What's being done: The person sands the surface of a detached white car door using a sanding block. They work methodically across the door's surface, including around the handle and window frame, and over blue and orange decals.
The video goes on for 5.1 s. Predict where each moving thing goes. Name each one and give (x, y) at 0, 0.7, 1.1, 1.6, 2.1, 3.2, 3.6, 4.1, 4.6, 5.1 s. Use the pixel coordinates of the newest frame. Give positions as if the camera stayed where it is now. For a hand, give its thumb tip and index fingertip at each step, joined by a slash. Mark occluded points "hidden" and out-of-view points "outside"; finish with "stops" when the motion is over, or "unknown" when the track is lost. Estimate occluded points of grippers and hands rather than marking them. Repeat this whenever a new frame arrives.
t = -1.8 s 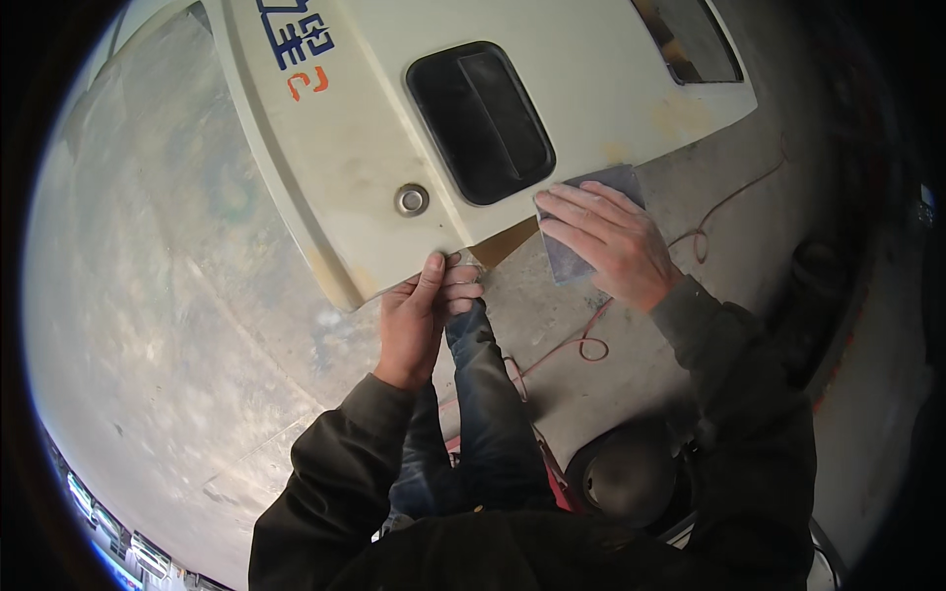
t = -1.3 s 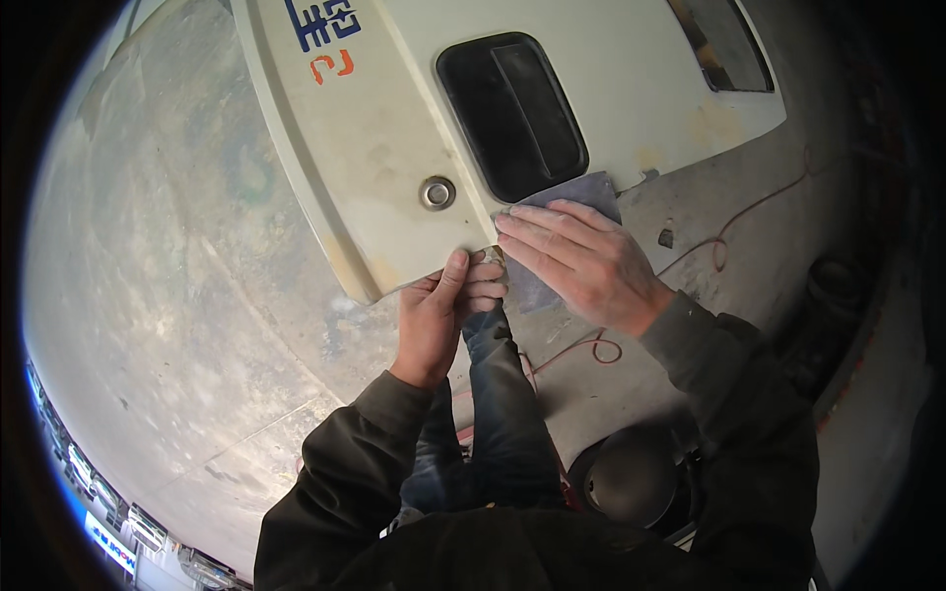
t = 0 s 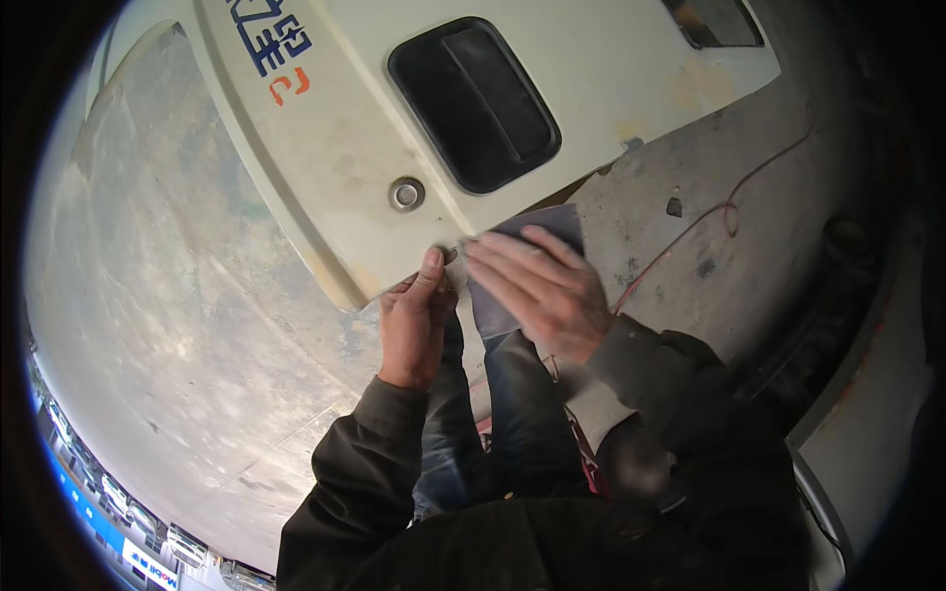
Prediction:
gray and blue sanding sponge: (525, 270) (605, 200) (639, 150) (660, 109) (648, 109) (656, 132) (608, 143) (751, 75) (736, 80) (735, 139)
left hand: (427, 253)/(447, 258) (406, 256)/(426, 254) (399, 254)/(420, 255) (383, 264)/(403, 269) (362, 283)/(377, 284) (343, 273)/(365, 285) (345, 254)/(362, 269) (306, 303)/(328, 313) (308, 316)/(329, 329) (631, 86)/(631, 81)
right hand: (510, 288)/(475, 256) (595, 207)/(572, 172) (612, 157)/(609, 110) (639, 133)/(635, 72) (610, 129)/(621, 68) (603, 138)/(654, 94) (553, 159)/(610, 104) (743, 77)/(750, 66) (720, 84)/(741, 70) (740, 140)/(733, 132)

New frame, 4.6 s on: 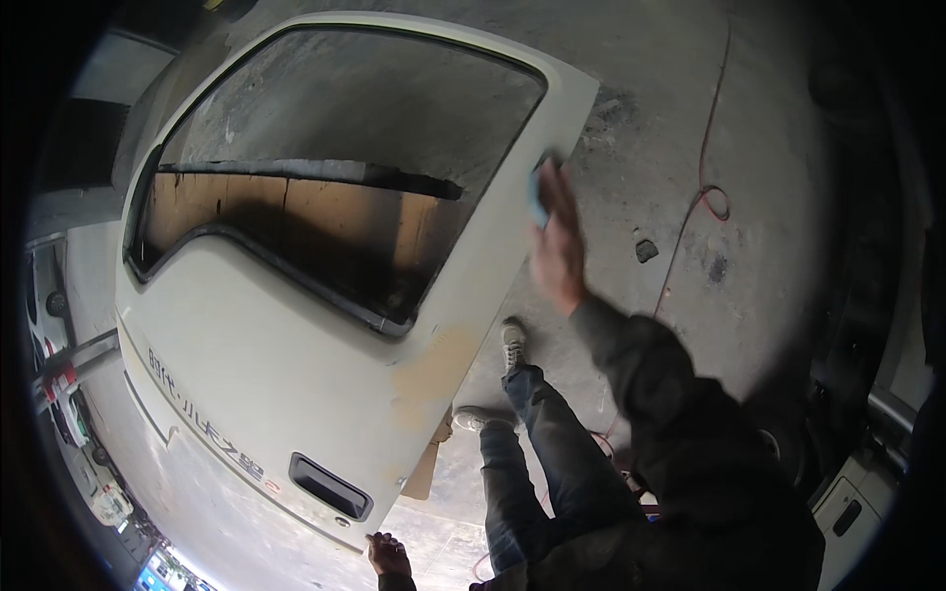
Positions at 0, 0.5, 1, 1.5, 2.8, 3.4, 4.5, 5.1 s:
gray and blue sanding sponge: (544, 188) (585, 269) (574, 140) (560, 182) (545, 208) (629, 76) (508, 331) (488, 393)
left hand: (362, 533)/(376, 536) (382, 431)/(380, 429) (481, 284)/(468, 204) (482, 286)/(468, 205) (475, 284)/(462, 206) (496, 283)/(482, 206) (477, 442)/(458, 408) (480, 439)/(456, 419)
right hand: (528, 217)/(540, 170) (588, 272)/(584, 253) (572, 124)/(566, 133) (558, 156)/(547, 159) (533, 184)/(535, 182) (619, 70)/(637, 75) (523, 349)/(474, 334) (515, 418)/(458, 390)

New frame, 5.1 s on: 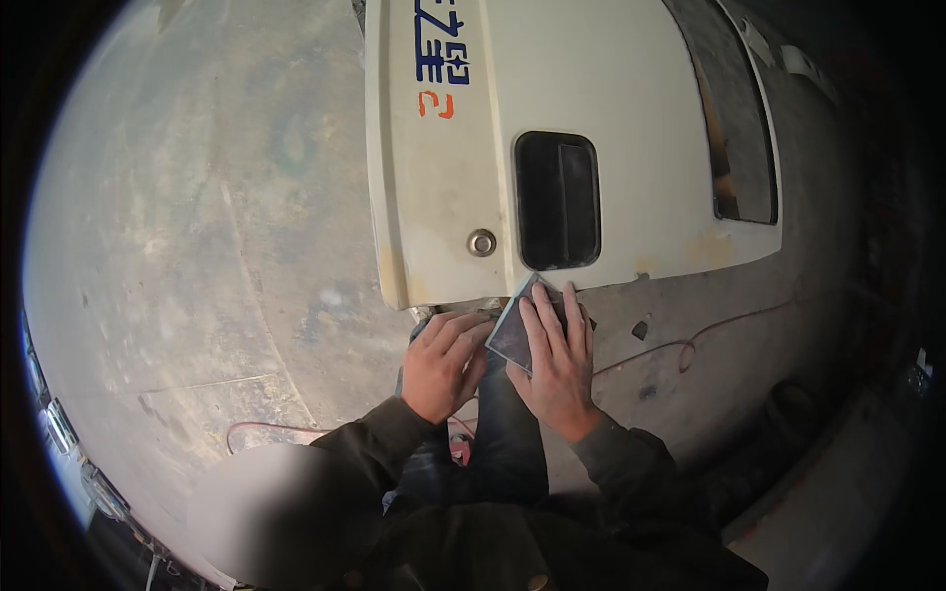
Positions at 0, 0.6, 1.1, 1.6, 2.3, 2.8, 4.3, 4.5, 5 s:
gray and blue sanding sponge: (535, 324) (512, 331) (476, 314) (473, 278) (461, 211) (464, 270) (520, 266) (516, 233) (506, 130)
left hand: (480, 350)/(488, 316) (458, 339)/(475, 295) (463, 324)/(470, 294) (461, 281)/(479, 265) (449, 206)/(470, 198) (454, 277)/(475, 272) (482, 295)/(500, 288) (475, 296)/(493, 286) (467, 295)/(490, 283)
right hand: (515, 360)/(529, 298) (516, 365)/(504, 293) (469, 364)/(492, 275) (454, 324)/(494, 241) (436, 243)/(491, 183) (453, 315)/(491, 243) (527, 263)/(499, 261) (522, 242)/(496, 242) (520, 167)/(488, 171)

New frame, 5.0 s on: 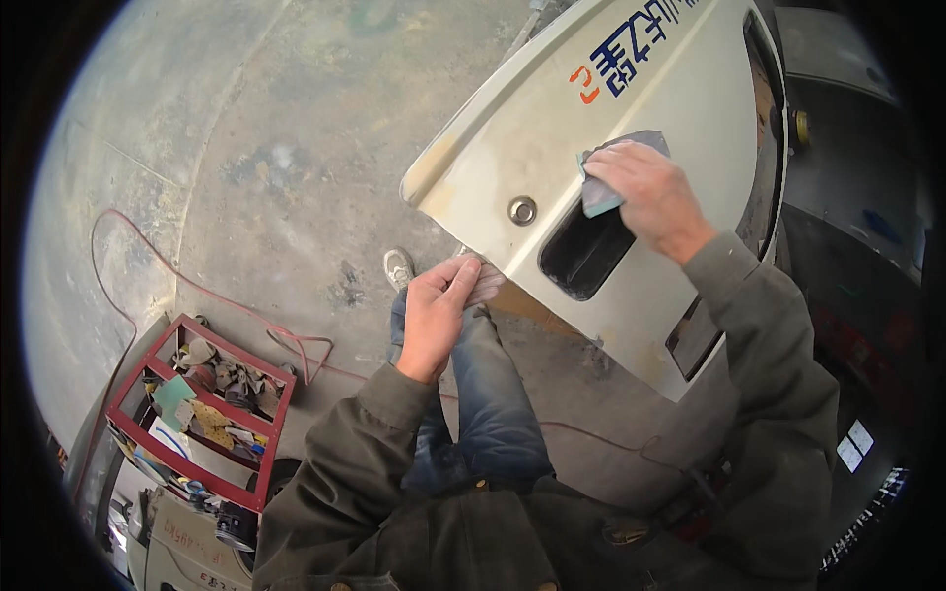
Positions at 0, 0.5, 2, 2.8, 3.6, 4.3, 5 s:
gray and blue sanding sponge: (621, 171) (634, 154) (591, 145) (544, 270) (495, 307) (497, 244) (514, 257)
left hand: (470, 257)/(489, 263) (462, 246)/(479, 266) (454, 251)/(466, 268) (464, 249)/(473, 271) (446, 222)/(453, 233) (531, 297)/(533, 292) (541, 294)/(539, 308)
right hand: (602, 202)/(579, 183) (617, 173)/(600, 158) (588, 168)/(597, 142) (542, 279)/(542, 257) (485, 323)/(480, 281) (495, 259)/(507, 234) (504, 252)/(515, 232)

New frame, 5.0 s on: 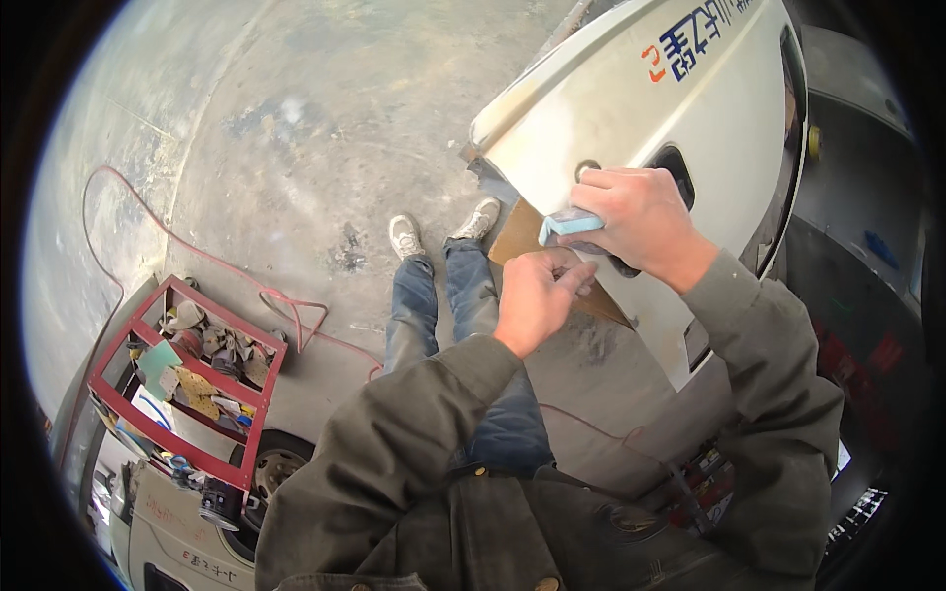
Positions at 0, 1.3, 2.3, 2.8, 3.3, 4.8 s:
gray and blue sanding sponge: (576, 223) (438, 178) (435, 127) (355, 243) (509, 83) (486, 202)
left hand: (591, 267)/(585, 282) (457, 132)/(472, 133) (451, 53)/(482, 107) (455, 49)/(470, 113) (470, 94)/(476, 114) (481, 98)/(474, 113)
right hand: (565, 217)/(581, 197) (410, 194)/(505, 139) (437, 162)/(502, 102) (359, 258)/(409, 201) (460, 94)/(551, 96) (461, 223)/(536, 165)

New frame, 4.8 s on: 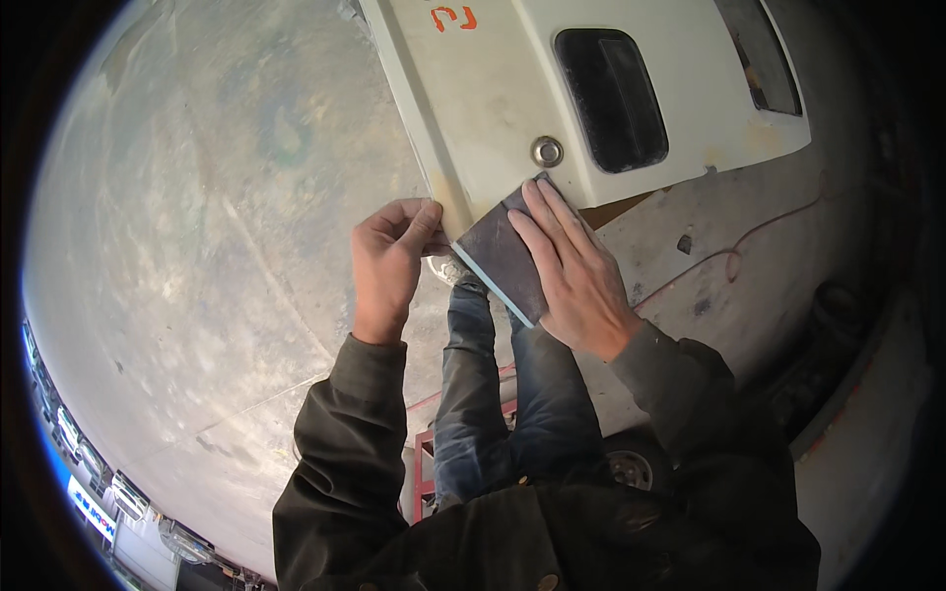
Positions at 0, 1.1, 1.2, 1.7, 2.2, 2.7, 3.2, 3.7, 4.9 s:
gray and blue sanding sponge: (517, 251) (446, 186) (458, 221) (409, 135) (365, 77) (389, 96) (395, 45) (461, 231) (492, 302)
left hand: (430, 206)/(440, 213) (432, 224)/(444, 212) (430, 228)/(442, 213) (440, 212)/(453, 215) (455, 231)/(466, 226) (497, 239)/(505, 237) (502, 227)/(510, 226) (510, 272)/(501, 251) (445, 227)/(452, 237)
right hand: (524, 272)/(508, 199) (428, 233)/(452, 136) (435, 255)/(454, 158) (411, 190)/(424, 98) (370, 105)/(364, 56) (409, 122)/(383, 85) (402, 55)/(371, 36) (474, 197)/(415, 177) (487, 319)/(488, 284)

